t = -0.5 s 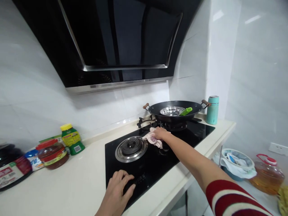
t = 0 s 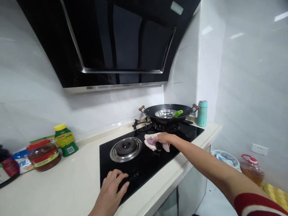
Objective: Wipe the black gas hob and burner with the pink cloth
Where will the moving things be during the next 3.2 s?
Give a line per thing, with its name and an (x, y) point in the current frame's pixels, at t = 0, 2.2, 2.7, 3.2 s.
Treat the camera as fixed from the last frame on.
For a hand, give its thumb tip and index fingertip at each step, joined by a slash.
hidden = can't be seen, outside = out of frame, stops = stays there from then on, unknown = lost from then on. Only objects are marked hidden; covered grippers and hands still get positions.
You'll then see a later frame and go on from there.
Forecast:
pink cloth with purple stripe: (154, 142) (164, 135) (146, 140) (125, 138)
right hand: (152, 140)/(157, 140) (161, 134)/(163, 132) (145, 141)/(145, 137) (125, 140)/(126, 136)

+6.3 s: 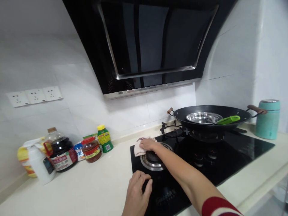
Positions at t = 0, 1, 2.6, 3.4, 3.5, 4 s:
pink cloth with purple stripe: (141, 147) (155, 172) (132, 160) (170, 191) (170, 185) (177, 155)
left hand: (150, 180)/(152, 181) (146, 177)/(148, 180) (135, 171)/(136, 166) (170, 204)/(166, 182) (178, 195)/(168, 175) (182, 146)/(177, 142)
right hand: (137, 152)/(137, 148) (162, 181)/(158, 176) (132, 181)/(128, 167) (228, 174)/(218, 169) (240, 159)/(232, 157) (236, 152)/(235, 152)

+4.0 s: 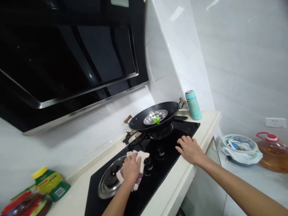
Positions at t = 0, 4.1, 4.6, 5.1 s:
pink cloth with purple stripe: (136, 168) (96, 212) outside outside
left hand: (139, 157)/(136, 153) (103, 211)/(99, 197) outside outside
right hand: (176, 146)/(178, 145) (177, 164)/(177, 160) (175, 161)/(174, 155) (172, 158)/(172, 153)

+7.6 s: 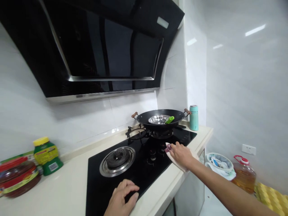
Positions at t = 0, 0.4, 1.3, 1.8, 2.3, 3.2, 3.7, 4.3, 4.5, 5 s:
pink cloth with purple stripe: (178, 157) (144, 186) (144, 145) (147, 148) (149, 147) (138, 155) (134, 165) (176, 160) (175, 147) (162, 142)
left hand: (137, 193)/(141, 193) (129, 184)/(130, 178) (130, 186)/(129, 179) (131, 186)/(132, 182) (132, 187)/(133, 185) (127, 182)/(125, 174) (121, 178)/(117, 172) (126, 178)/(124, 177) (126, 178)/(125, 178) (127, 177)/(127, 181)
right hand: (171, 149)/(173, 149) (134, 183)/(135, 176) (142, 143)/(143, 139) (152, 152)/(146, 144) (159, 153)/(148, 148) (134, 163)/(134, 154) (127, 172)/(131, 158) (178, 159)/(176, 158) (174, 146)/(170, 141) (162, 142)/(158, 142)

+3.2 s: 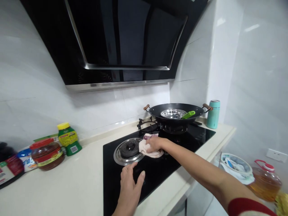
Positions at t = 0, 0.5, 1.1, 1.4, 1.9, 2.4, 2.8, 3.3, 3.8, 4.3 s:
pink cloth with purple stripe: (149, 146) (146, 156) (191, 156) (189, 142) (175, 137) (172, 136) (169, 136) (168, 138) (177, 150) (189, 147)
left hand: (141, 172)/(138, 164) (134, 168)/(130, 161) (140, 169)/(138, 167) (140, 169)/(138, 168) (141, 168)/(141, 171) (142, 171)/(141, 172) (142, 172)/(142, 175) (142, 174)/(143, 175) stops
right hand: (146, 154)/(145, 145) (139, 163)/(143, 149) (194, 156)/(190, 154) (189, 142)/(183, 136) (175, 137)/(170, 136) unknown

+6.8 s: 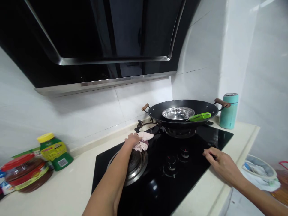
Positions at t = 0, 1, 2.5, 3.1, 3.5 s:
pink cloth with purple stripe: (142, 141) hidden (153, 163) (156, 152) (152, 187)

